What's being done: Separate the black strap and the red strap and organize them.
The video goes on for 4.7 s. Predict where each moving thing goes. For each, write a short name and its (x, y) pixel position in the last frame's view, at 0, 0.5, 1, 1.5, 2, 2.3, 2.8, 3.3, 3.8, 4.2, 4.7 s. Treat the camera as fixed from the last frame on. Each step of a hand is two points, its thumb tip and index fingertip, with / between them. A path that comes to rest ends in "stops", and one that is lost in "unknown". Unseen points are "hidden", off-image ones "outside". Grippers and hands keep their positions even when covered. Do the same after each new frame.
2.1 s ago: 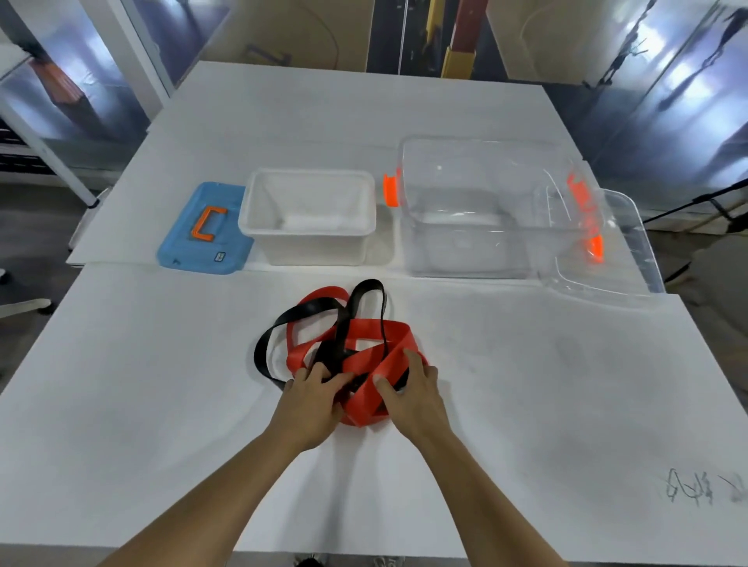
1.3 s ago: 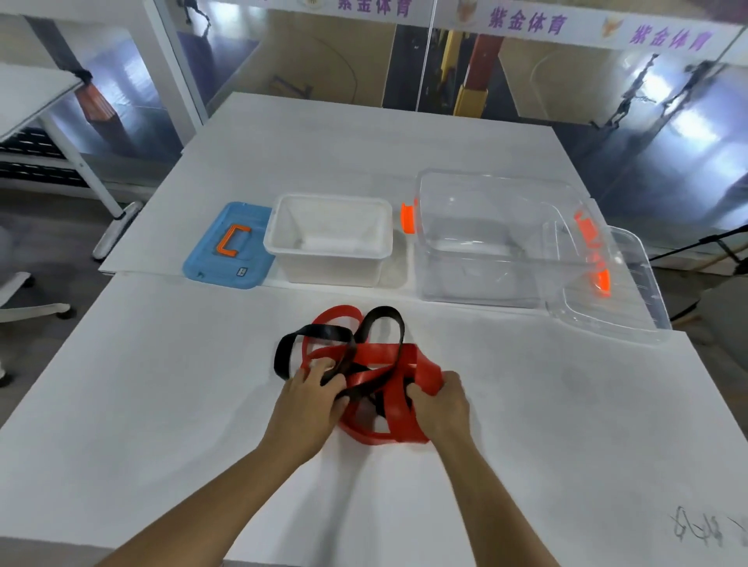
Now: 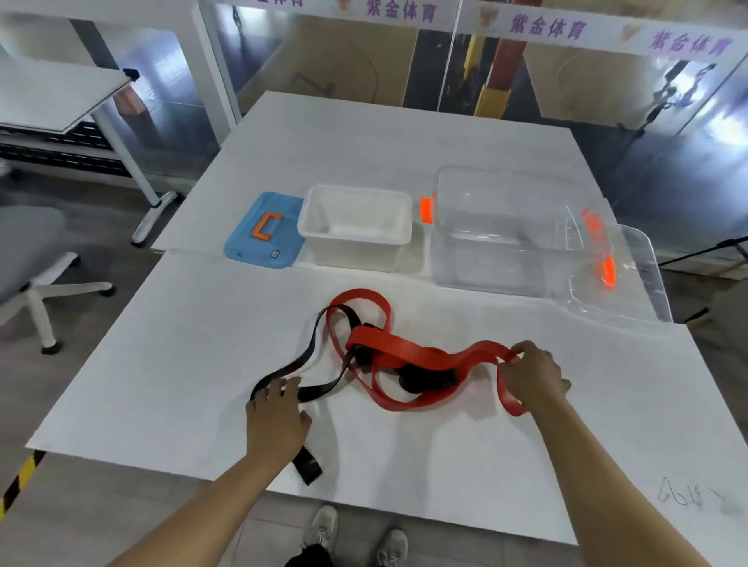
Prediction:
red strap: (415, 354) (403, 347) (390, 361) (396, 365) (410, 351) (439, 341) (450, 383) (496, 362) (510, 349) (469, 374) (452, 360)
black strap: (345, 368) (329, 354) (348, 350) (335, 337) (314, 331) (300, 332) (293, 330) (299, 343) (338, 357) (360, 376) (351, 380)
left hand: (301, 418)/(295, 385) (371, 353)/(352, 351) (355, 366)/(350, 348) (340, 340)/(342, 321) (320, 290)/(325, 273) (298, 273)/(296, 259) (275, 260)/(273, 245) (298, 258)/(297, 238) (361, 307)/(362, 286) (365, 376)/(363, 356) (374, 404)/(346, 354)
right hand: (506, 364)/(510, 355) (423, 353)/(424, 333) (389, 367)/(382, 330) (422, 367)/(418, 351) (420, 356)/(421, 356) (467, 362)/(468, 358) (533, 398)/(534, 389) (676, 323)/(672, 308) (651, 254)/(651, 230) (495, 312)/(490, 290) (426, 378)/(461, 334)

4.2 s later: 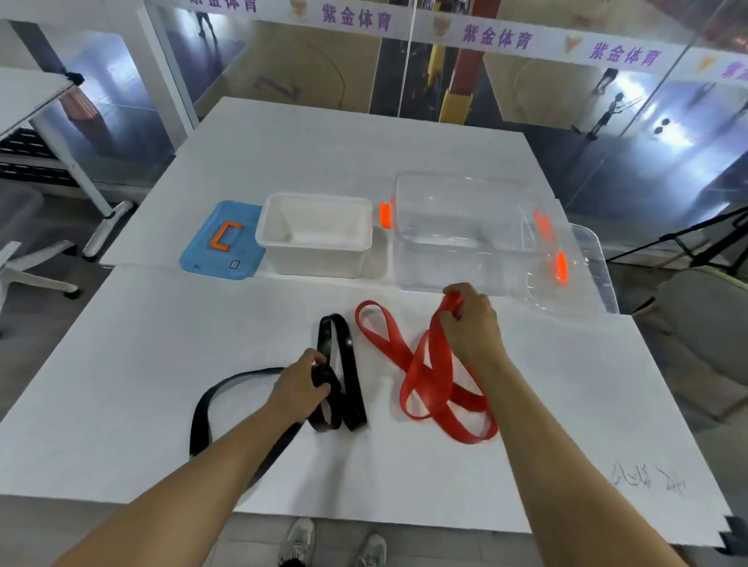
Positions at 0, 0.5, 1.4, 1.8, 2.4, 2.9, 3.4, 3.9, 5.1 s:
red strap: (430, 376) (418, 364) (408, 356) (367, 322) (302, 343) (294, 342) (294, 342) (294, 342) (297, 352)
black strap: (321, 386) (317, 380) (272, 368) (231, 397) (221, 417) (317, 410) (458, 389) (519, 338) (467, 363)
left hand: (327, 386)/(325, 366) (339, 412)/(310, 364) (290, 400)/(284, 370) (242, 405)/(239, 382) (256, 423)/(257, 396) (341, 370)/(344, 351) (426, 358)/(441, 337) (388, 378)/(388, 355) (296, 430)/(297, 426)
right hand: (450, 315)/(445, 294) (391, 382)/(424, 337) (385, 369)/(401, 334) (313, 326)/(316, 292) (295, 357)/(293, 334) (383, 353)/(357, 352) (427, 400)/(424, 384) (499, 351)/(510, 336) (375, 397)/(362, 360)

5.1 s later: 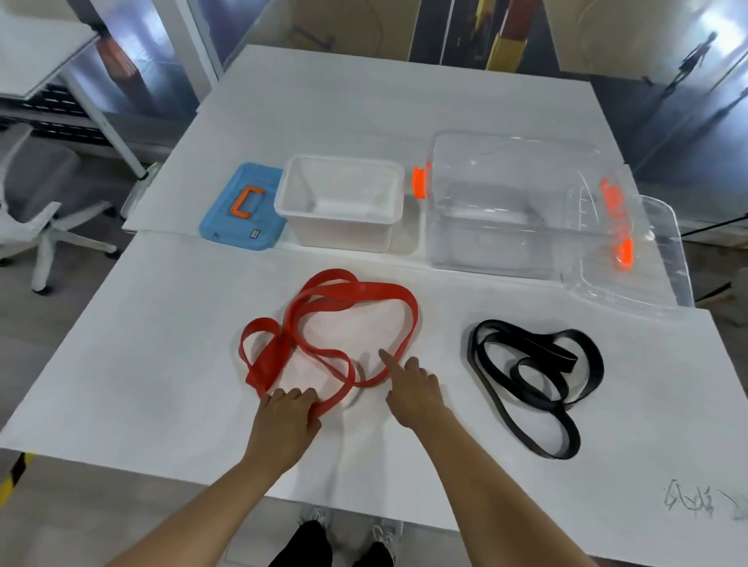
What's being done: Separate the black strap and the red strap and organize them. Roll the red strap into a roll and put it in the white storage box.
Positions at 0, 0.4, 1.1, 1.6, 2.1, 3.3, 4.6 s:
red strap: (316, 333) (302, 332) (337, 319) (359, 281) (396, 122) (368, 196) (330, 191)
left hand: (311, 419)/(312, 415) (252, 399)/(250, 395) (330, 316)/(334, 295) (404, 163)/(421, 135) unknown
right hand: (397, 388)/(385, 347) (388, 377)/(396, 368) (424, 242)/(433, 203) (392, 13)/outside outside outside/(286, 6) (259, 106)/(253, 97)

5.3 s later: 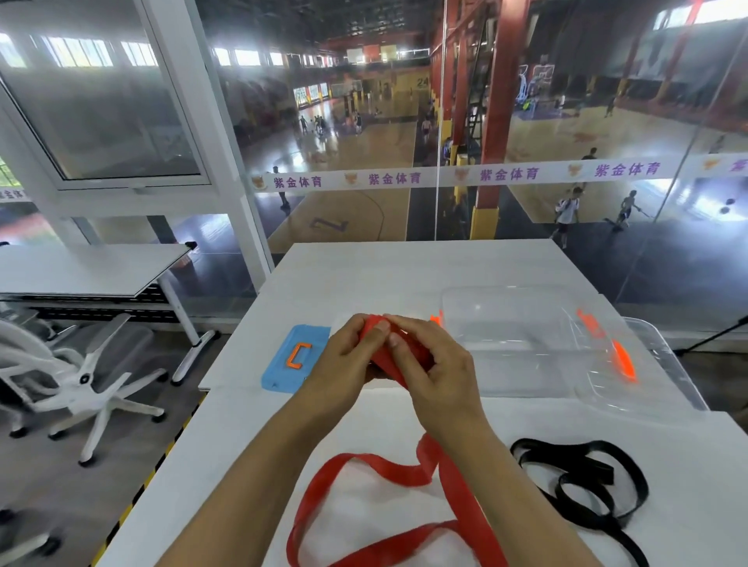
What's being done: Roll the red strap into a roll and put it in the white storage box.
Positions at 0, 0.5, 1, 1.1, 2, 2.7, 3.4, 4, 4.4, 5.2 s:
red strap: (392, 362) (395, 375) (397, 385) (395, 386) (402, 388) (415, 401) (390, 372) (384, 387) (379, 419) (403, 399)
left hand: (383, 321)/(396, 328) (376, 339)/(385, 340) (393, 358)/(386, 400) (391, 365)/(386, 400) (383, 350)/(406, 375) (406, 410)/(411, 402) (387, 368)/(394, 365) (394, 383)/(402, 398) (395, 410)/(398, 417) (402, 381)/(408, 390)
right hand: (395, 336)/(387, 314) (376, 380)/(386, 328) (404, 366)/(388, 375) (402, 368)/(382, 377) (407, 396)/(396, 353) (409, 406)/(391, 382) (398, 367)/(386, 344) (382, 402)/(373, 378) (374, 437)/(362, 380) (395, 411)/(393, 379)

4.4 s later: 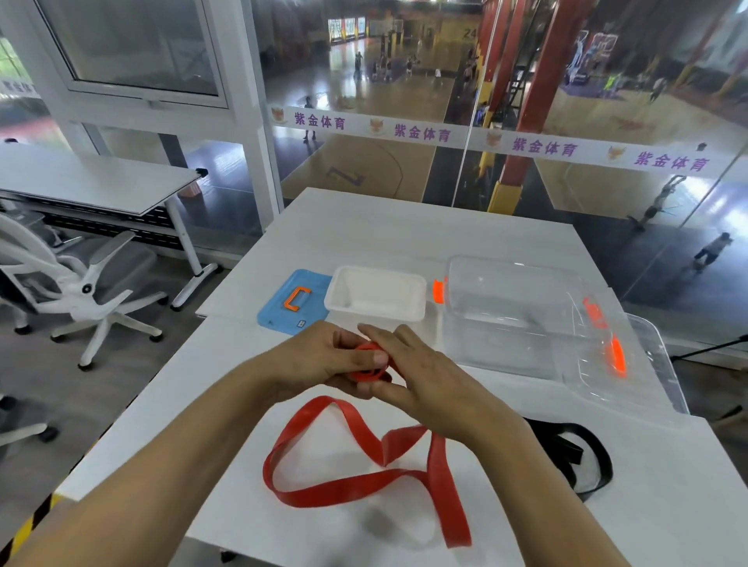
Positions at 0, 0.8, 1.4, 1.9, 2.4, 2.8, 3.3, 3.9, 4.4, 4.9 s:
red strap: (369, 362) (396, 348) (393, 358) (392, 358) (396, 371) (390, 362) (378, 386) (394, 375) (386, 397) (400, 359)
left hand: (386, 355)/(388, 364) (399, 329)/(402, 341) (401, 347)/(398, 338) (398, 345)/(397, 340) (408, 365)/(405, 354) (389, 341)/(398, 350) (390, 358)/(388, 379) (391, 352)/(402, 360) (397, 384)/(401, 383) (399, 345)/(398, 337)
right hand: (362, 378)/(358, 322) (386, 358)/(389, 328) (380, 373)/(392, 348) (373, 368)/(385, 340) (378, 390)/(394, 326) (374, 375)/(394, 339) (362, 400)/(368, 358) (372, 385)/(394, 354) (373, 412)/(372, 357) (388, 386)/(395, 339)

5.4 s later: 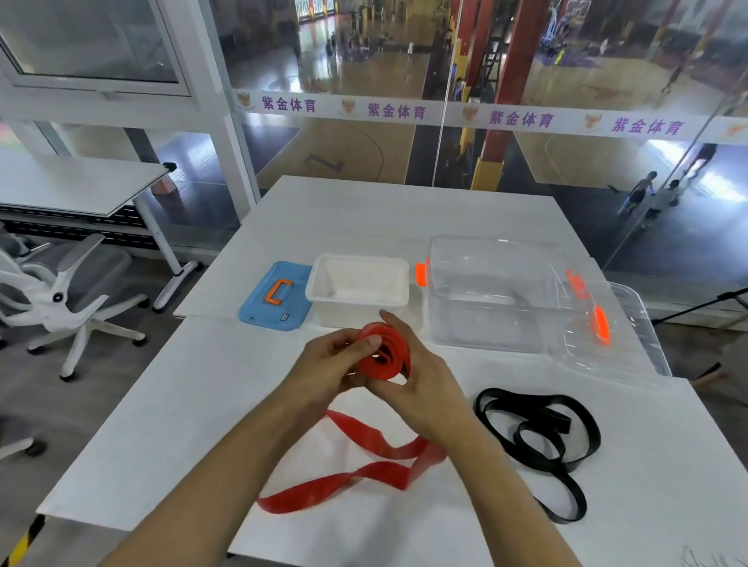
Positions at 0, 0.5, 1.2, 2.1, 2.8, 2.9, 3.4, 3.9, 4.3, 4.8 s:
red strap: (382, 352) (376, 352) (374, 346) (373, 301) (367, 311) (368, 300) (372, 306) (360, 335) (368, 303) (366, 333)
left hand: (378, 337)/(383, 336) (387, 339)/(380, 324) (371, 330)/(372, 325) (371, 279)/(368, 269) (377, 286)/(378, 277) (372, 268)/(372, 263) (360, 265)/(369, 274) (380, 322)/(374, 314) (374, 277)/(370, 274) (385, 318)/(379, 311)
right hand: (360, 372)/(380, 307) (365, 377)/(379, 328) (360, 368)/(372, 311) (341, 333)/(378, 249) (377, 346)/(375, 277) (379, 336)/(375, 276) (347, 341)/(371, 267) (362, 367)/(358, 284) (364, 348)/(376, 268) (356, 372)/(366, 279)

